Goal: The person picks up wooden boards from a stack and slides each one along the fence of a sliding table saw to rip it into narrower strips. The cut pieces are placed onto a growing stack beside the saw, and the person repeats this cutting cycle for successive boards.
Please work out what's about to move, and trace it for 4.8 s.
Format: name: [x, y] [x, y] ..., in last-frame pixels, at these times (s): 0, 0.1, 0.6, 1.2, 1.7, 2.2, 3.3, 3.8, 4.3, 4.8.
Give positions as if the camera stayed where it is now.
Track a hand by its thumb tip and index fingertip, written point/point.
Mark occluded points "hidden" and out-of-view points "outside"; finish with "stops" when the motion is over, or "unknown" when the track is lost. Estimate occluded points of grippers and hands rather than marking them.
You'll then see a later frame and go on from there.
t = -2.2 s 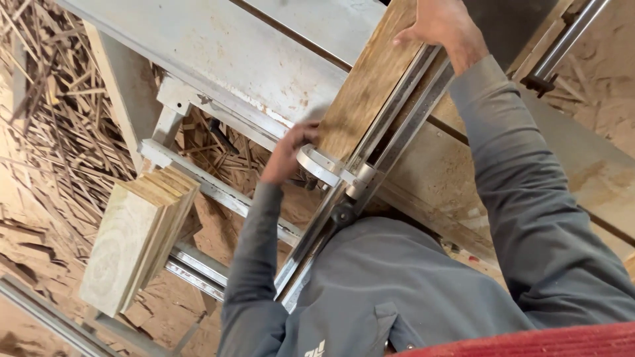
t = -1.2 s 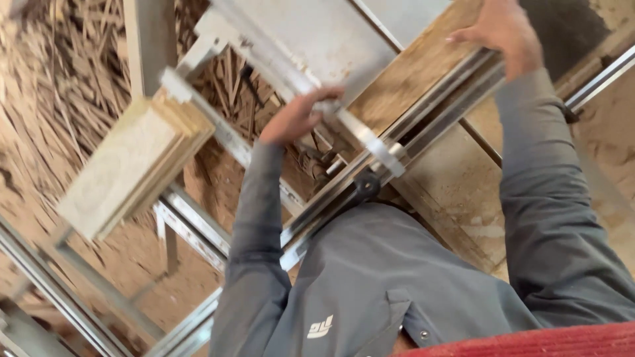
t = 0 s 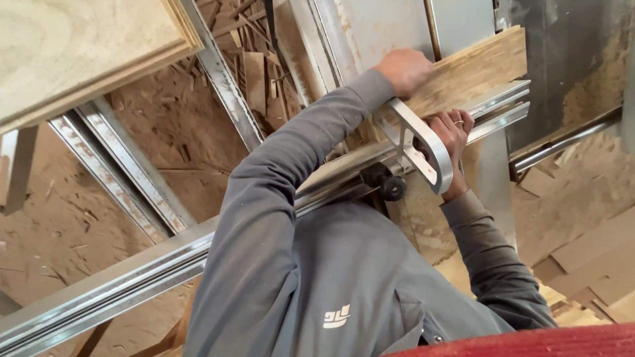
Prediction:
bundle of wooden boards: [461, 81] [461, 83] [459, 91] [451, 91] [455, 91] [457, 93] [453, 84] [587, 85] [457, 83] [445, 86]
left hand: [412, 82]/[417, 80] [409, 85]/[413, 84] [398, 94]/[402, 85] [394, 88]/[406, 74] [391, 92]/[406, 72] [390, 92]/[407, 72] [426, 90]/[429, 65] [508, 71]/[537, 40] [433, 84]/[442, 67] [404, 93]/[424, 61]
right hand: [414, 129]/[420, 126] [416, 130]/[420, 127] [417, 129]/[421, 135] [425, 127]/[428, 134] [426, 130]/[431, 137] [426, 134]/[429, 144] [426, 123]/[429, 124] [509, 100]/[521, 88] [477, 109]/[505, 82] [496, 66]/[507, 61]

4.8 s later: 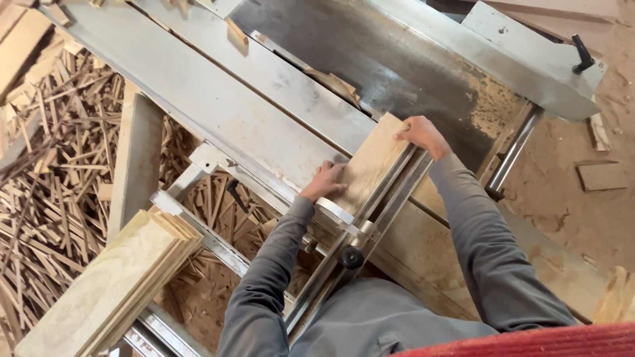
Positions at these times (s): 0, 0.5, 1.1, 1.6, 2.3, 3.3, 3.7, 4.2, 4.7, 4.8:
left hand: [350, 187]/[350, 161] [345, 185]/[339, 173] [355, 187]/[342, 183] [354, 192]/[336, 182] [356, 191]/[337, 182] [356, 189]/[339, 179] [355, 185]/[338, 176] [357, 183]/[340, 172] [361, 191]/[352, 172] [365, 186]/[361, 168]
right hand: [391, 137]/[400, 129] [387, 145]/[397, 135] [386, 148]/[403, 139] [392, 143]/[405, 139] [396, 142]/[403, 130] [364, 201]/[368, 204] [365, 208]/[368, 207] [365, 210]/[367, 207] [367, 204]/[368, 204] [367, 203]/[367, 204]

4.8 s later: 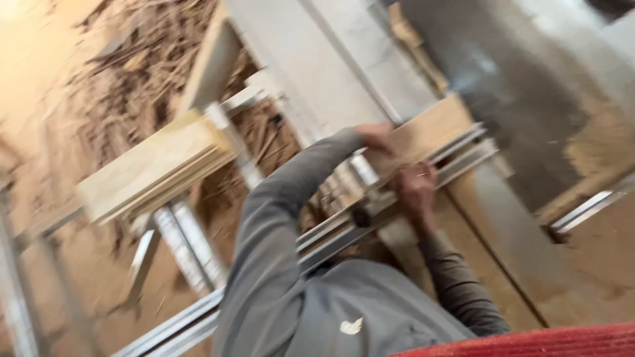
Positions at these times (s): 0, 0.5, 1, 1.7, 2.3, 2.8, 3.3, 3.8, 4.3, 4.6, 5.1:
bundle of wooden boards: [422, 137] [394, 58] [177, 151] [227, 139] stops
wooden board with a dark knot: hidden hidden hidden hidden outside outside outside outside outside [518, 339] [483, 324]
shorter pale wooden board: hidden hidden hidden hidden hidden hidden hidden hidden outside [520, 312] [447, 275]
longer pale wooden board: hidden hidden hidden hidden hidden hidden hidden hidden hidden [517, 327] [447, 251]
left hand: [401, 160]/[405, 141] [390, 75]/[383, 62] [212, 144]/[205, 142] [273, 235]/[277, 232] [339, 283]/[341, 278] [344, 302]/[345, 294] [348, 300]/[350, 293] [352, 294]/[353, 287] [386, 308]/[394, 296] [472, 355]/[479, 306] [411, 282]/[417, 294]
right hand: [397, 177]/[397, 178] [411, 160]/[415, 164] [264, 162]/[236, 112] [301, 245]/[312, 212] outside outside outside outside outside outside/[479, 350] outside/[430, 333]

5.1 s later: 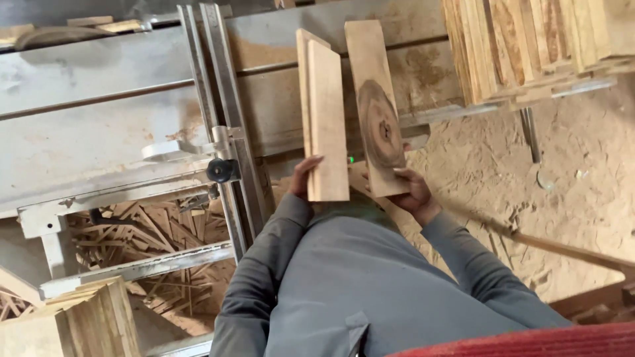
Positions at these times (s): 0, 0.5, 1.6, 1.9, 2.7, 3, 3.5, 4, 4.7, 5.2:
wooden board with a dark knot: [376, 109] [370, 106] [362, 107] [360, 99] [381, 100] [380, 104] [356, 95] [352, 104] [355, 109] [362, 122]
shorter pale wooden board: [327, 121] [322, 128] [300, 130] [300, 130] [301, 130] [302, 130] [301, 131] [301, 130] [302, 130] [296, 137]
longer pale wooden board: [305, 111] [300, 117] [280, 119] [281, 120] [282, 122] [282, 121] [280, 121] [282, 123] [280, 121] [273, 124]
left hand: [321, 159]/[338, 157] [312, 168]/[326, 167] [299, 173]/[316, 161] [299, 172]/[317, 160] [300, 171]/[317, 162] [300, 170]/[318, 161] [300, 171]/[318, 162] [301, 171]/[318, 161] [301, 170]/[319, 162] [294, 172]/[306, 166]
right hand: [395, 170]/[375, 159] [381, 173]/[374, 161] [377, 178]/[401, 136] [381, 175]/[395, 136] [421, 147]/[377, 148] [417, 149]/[375, 148] [372, 172]/[382, 149] [370, 180]/[389, 145] [375, 167]/[390, 150] [382, 181]/[390, 168]

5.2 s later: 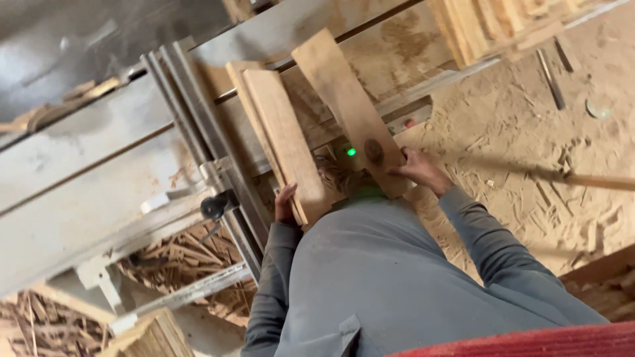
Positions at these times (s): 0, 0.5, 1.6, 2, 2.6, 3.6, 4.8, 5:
wooden board with a dark knot: [351, 114] [380, 139] outside outside [492, 173] [384, 198] [219, 229] [219, 229]
shorter pale wooden board: [288, 147] [280, 141] [279, 135] [279, 140] [277, 144] [304, 162] [260, 96] [192, 93]
longer pale wooden board: [263, 141] [257, 141] [256, 128] [259, 139] [254, 141] [285, 165] [231, 87] [155, 88]
left hand: [293, 183]/[306, 172] [284, 185]/[297, 177] [296, 163]/[295, 155] [281, 179]/[296, 172] [283, 183]/[293, 174] [303, 180]/[316, 172] [259, 152]/[254, 125] [197, 151]/[173, 127]
right hand: [386, 169]/[393, 152] [422, 199]/[429, 191] outside outside [481, 209]/[483, 206] [394, 208]/[396, 196] [258, 60]/[245, 64] [188, 61]/[180, 65]

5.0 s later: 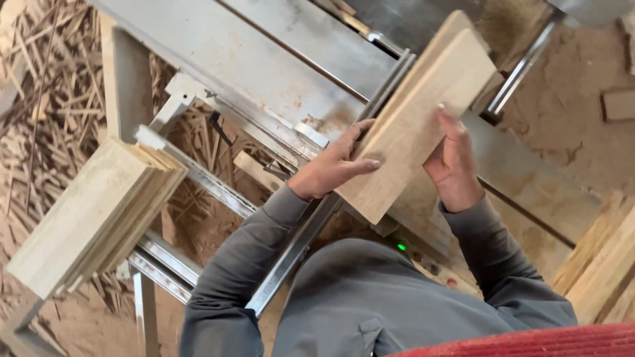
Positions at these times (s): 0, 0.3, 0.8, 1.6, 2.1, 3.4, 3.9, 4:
shorter pale wooden board: [417, 127] [370, 94] [369, 99] outside [395, 18] [488, 91] [498, 56] [447, 49]
longer pale wooden board: [405, 94] [352, 75] [345, 90] [450, 5] [386, 28] [363, 72] [359, 84] [353, 87]
left hand: [379, 166]/[376, 124] [338, 116]/[339, 96] [313, 109]/[332, 102] [283, 98]/[294, 93] [358, 64]/outside [405, 8]/outside [355, 74]/[358, 58] [344, 81]/[344, 78]
right hand: [441, 109]/[426, 98] [396, 79]/[380, 73] [389, 79]/[376, 82] [467, 15]/[432, 37] [427, 26]/[410, 37] [524, 96]/[529, 81] [479, 86]/[487, 72] [448, 66]/[452, 49]

